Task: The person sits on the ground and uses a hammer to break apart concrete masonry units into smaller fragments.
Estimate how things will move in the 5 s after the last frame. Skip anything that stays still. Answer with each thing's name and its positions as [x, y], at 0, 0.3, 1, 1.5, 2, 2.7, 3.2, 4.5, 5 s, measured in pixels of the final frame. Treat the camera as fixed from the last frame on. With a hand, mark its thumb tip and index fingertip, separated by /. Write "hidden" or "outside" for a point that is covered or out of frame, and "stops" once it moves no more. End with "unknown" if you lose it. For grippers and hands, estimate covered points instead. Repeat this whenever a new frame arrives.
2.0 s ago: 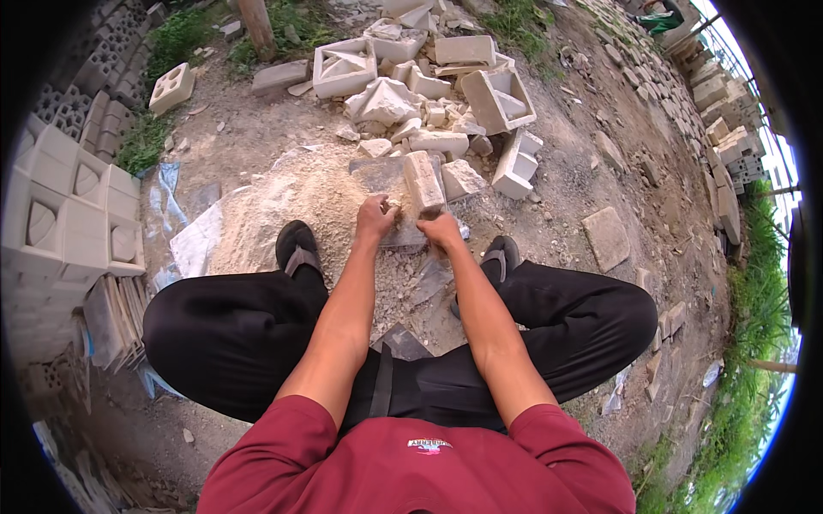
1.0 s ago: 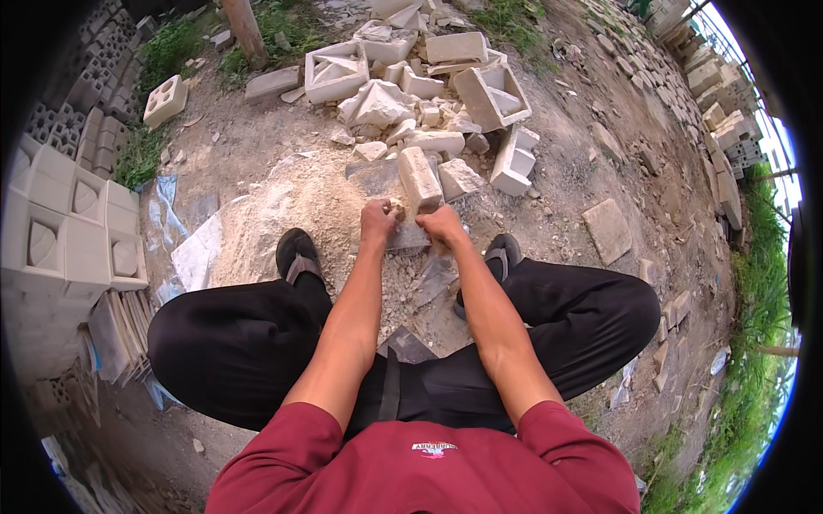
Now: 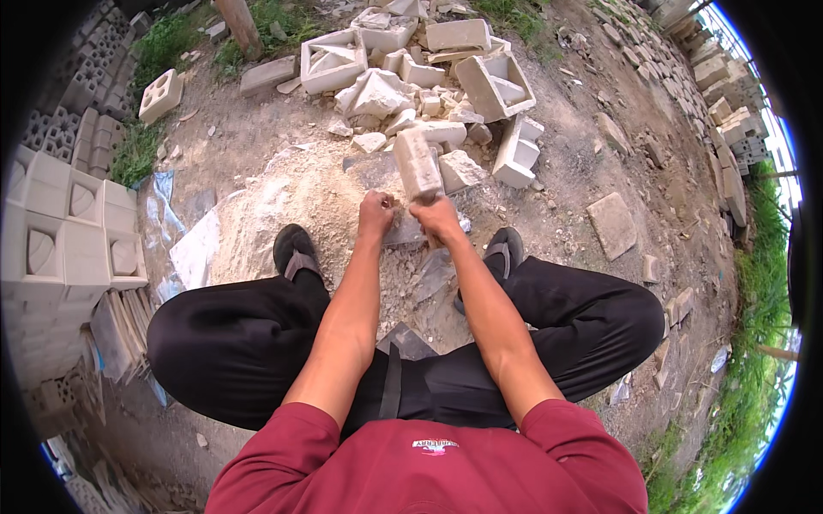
block-headed wooden mallet: [418, 164] [408, 186] [407, 178] [403, 174] [388, 174] [374, 181] [409, 184] [429, 174] [412, 157]
small pale concrete fragment: [392, 200] [389, 203] [376, 192] [356, 187] [349, 185] [338, 188] [357, 182] [398, 201] [397, 204]
left hand: [395, 208]/[390, 198] [395, 209]/[388, 200] [384, 196]/[373, 193] [364, 189]/[348, 181] [357, 182]/[347, 179] [345, 184]/[334, 183] [360, 181]/[348, 174] [393, 197]/[386, 194] [396, 198]/[391, 200]
right hand: [412, 209]/[421, 211] [407, 228]/[421, 224] [404, 222]/[419, 219] [401, 217]/[409, 223] [392, 220]/[401, 224] [380, 215]/[392, 211] [405, 226]/[417, 223] [423, 214]/[432, 220] [407, 206]/[418, 204]

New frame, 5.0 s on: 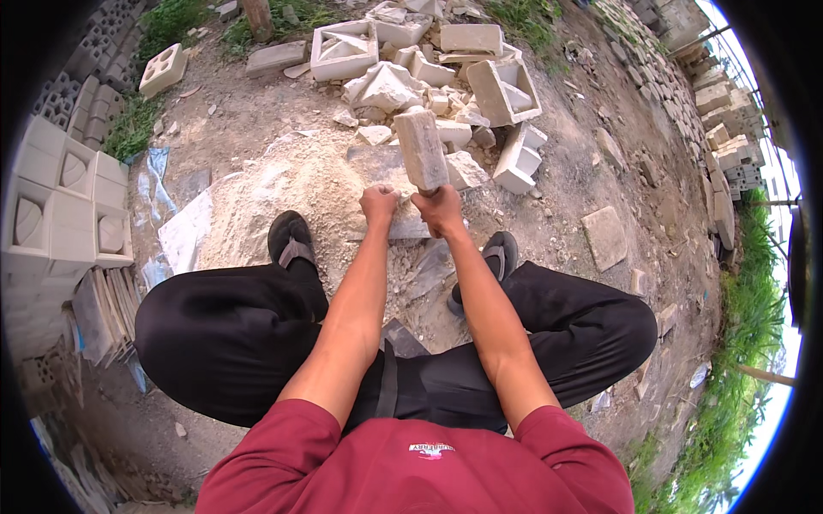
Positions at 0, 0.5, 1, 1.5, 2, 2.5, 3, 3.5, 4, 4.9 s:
block-headed wooden mallet: [422, 150] [438, 155] [430, 171] [440, 146] [433, 148] [425, 158] [416, 172] [414, 184] [431, 177] [425, 168]
small pale concrete fragment: [400, 197] [404, 195] [405, 194] [401, 201] [398, 197] [393, 200] [394, 198] [393, 192] [395, 191] [369, 169]
left hand: [400, 190]/[393, 192] [401, 191]/[395, 191] [402, 190]/[397, 189] [397, 197]/[393, 193] [395, 193]/[390, 192] [392, 198]/[387, 196] [396, 197]/[392, 193] [393, 196]/[389, 190] [402, 199]/[392, 188] [380, 169]/[369, 168]
right hand: [412, 200]/[422, 198] [422, 200]/[431, 203] [420, 210]/[426, 211] [427, 193]/[433, 200] [418, 200]/[424, 205] [413, 203]/[420, 210] [413, 213]/[421, 208] [413, 225]/[426, 218] [423, 216]/[432, 213] [422, 211]/[434, 210]

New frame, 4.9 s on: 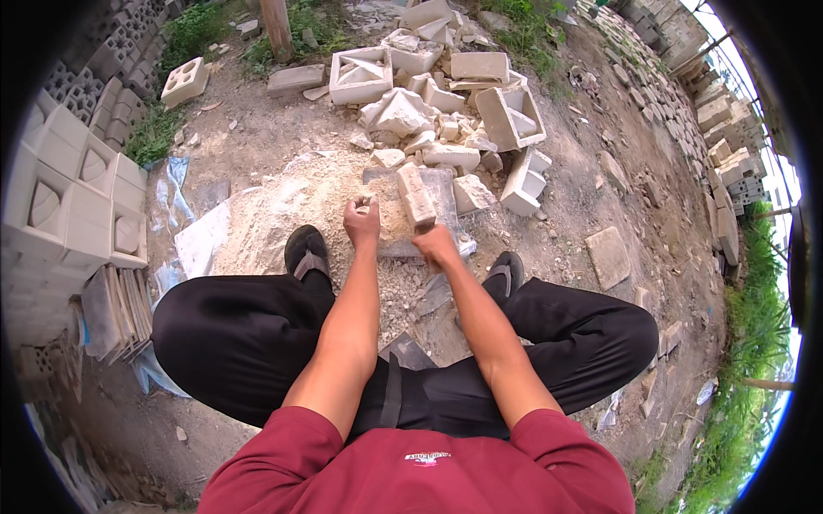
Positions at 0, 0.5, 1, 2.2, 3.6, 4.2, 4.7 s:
block-headed wooden mallet: [415, 195] [371, 205] [383, 191] [417, 196] [412, 204] [401, 196] [408, 181]
small pale concrete fragment: [364, 198] [330, 210] [340, 204] [390, 216] [395, 217] [367, 213] [350, 205]
left hand: [374, 197]/[363, 197] [337, 200]/[327, 202] [349, 202]/[335, 198] [387, 215]/[384, 207] [397, 222]/[391, 210] [374, 213]/[363, 210] [356, 204]/[348, 205]
right hand: [415, 235]/[426, 234] [375, 244]/[381, 248] [387, 232]/[396, 238] [414, 233]/[424, 231] [406, 235]/[414, 234] [400, 237]/[411, 241] [399, 229]/[408, 236]

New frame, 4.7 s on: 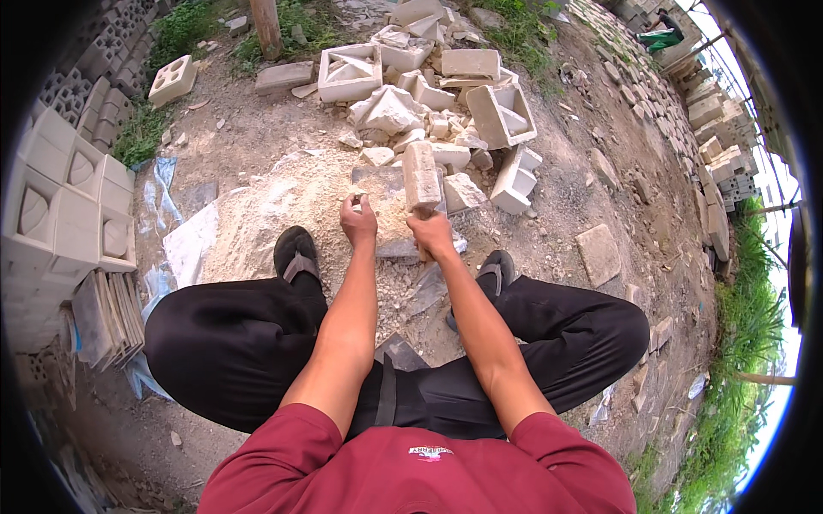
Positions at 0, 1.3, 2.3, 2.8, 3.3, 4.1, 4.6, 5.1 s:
block-headed wooden mallet: [420, 176] [410, 180] [433, 191] [434, 192] [430, 181] [418, 198] [415, 195] [413, 191]
small pale concrete fragment: [359, 197] [353, 195] [396, 211] [405, 214] [398, 213] [403, 215] [397, 217] [391, 216]
left hand: [365, 196]/[357, 196] [355, 195]/[349, 195] [402, 210]/[395, 207] [409, 216]/[404, 211] [399, 212]/[394, 206] [398, 216]/[397, 213] stops
right hand: [409, 224]/[417, 232] [403, 229]/[411, 233] [421, 232]/[433, 238] [423, 232]/[432, 230] [416, 226]/[424, 231] stops

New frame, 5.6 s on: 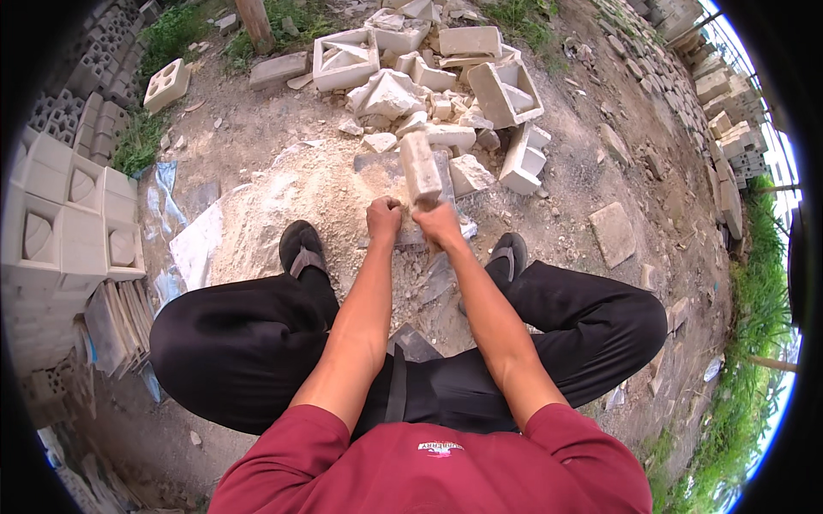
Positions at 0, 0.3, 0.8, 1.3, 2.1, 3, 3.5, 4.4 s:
block-headed wooden mallet: [419, 167] [420, 189] stops
right hand: [413, 213]/[423, 216] [417, 229]/[429, 220] stops

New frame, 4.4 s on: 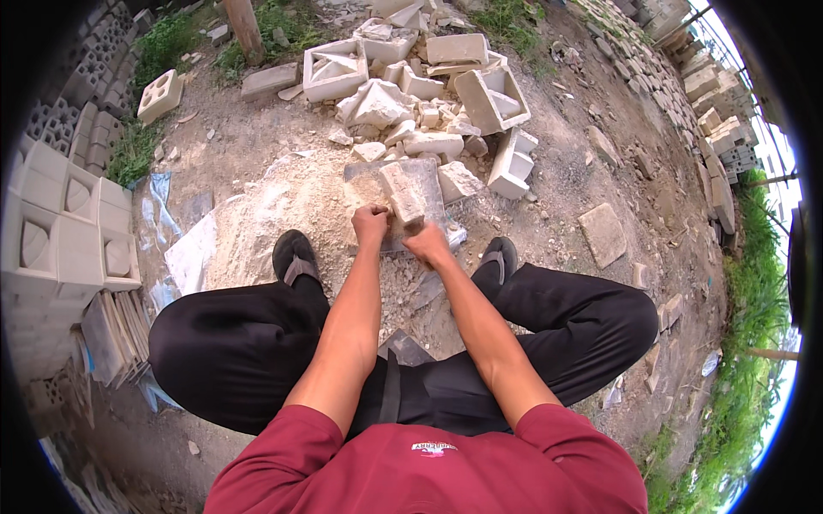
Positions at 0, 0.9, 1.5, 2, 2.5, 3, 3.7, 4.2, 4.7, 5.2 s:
block-headed wooden mallet: [401, 194] [417, 165] [407, 192] [407, 191] [412, 187] [400, 188] [400, 174] [398, 186] [400, 193] [408, 196]
right hand: [405, 235]/[415, 228] [407, 210]/[415, 214] [409, 231]/[419, 231] [406, 235]/[414, 231] [411, 231]/[419, 235] [401, 231]/[412, 228] [395, 223]/[407, 219] [397, 230]/[409, 223] [404, 232]/[412, 226] [404, 233]/[413, 224]

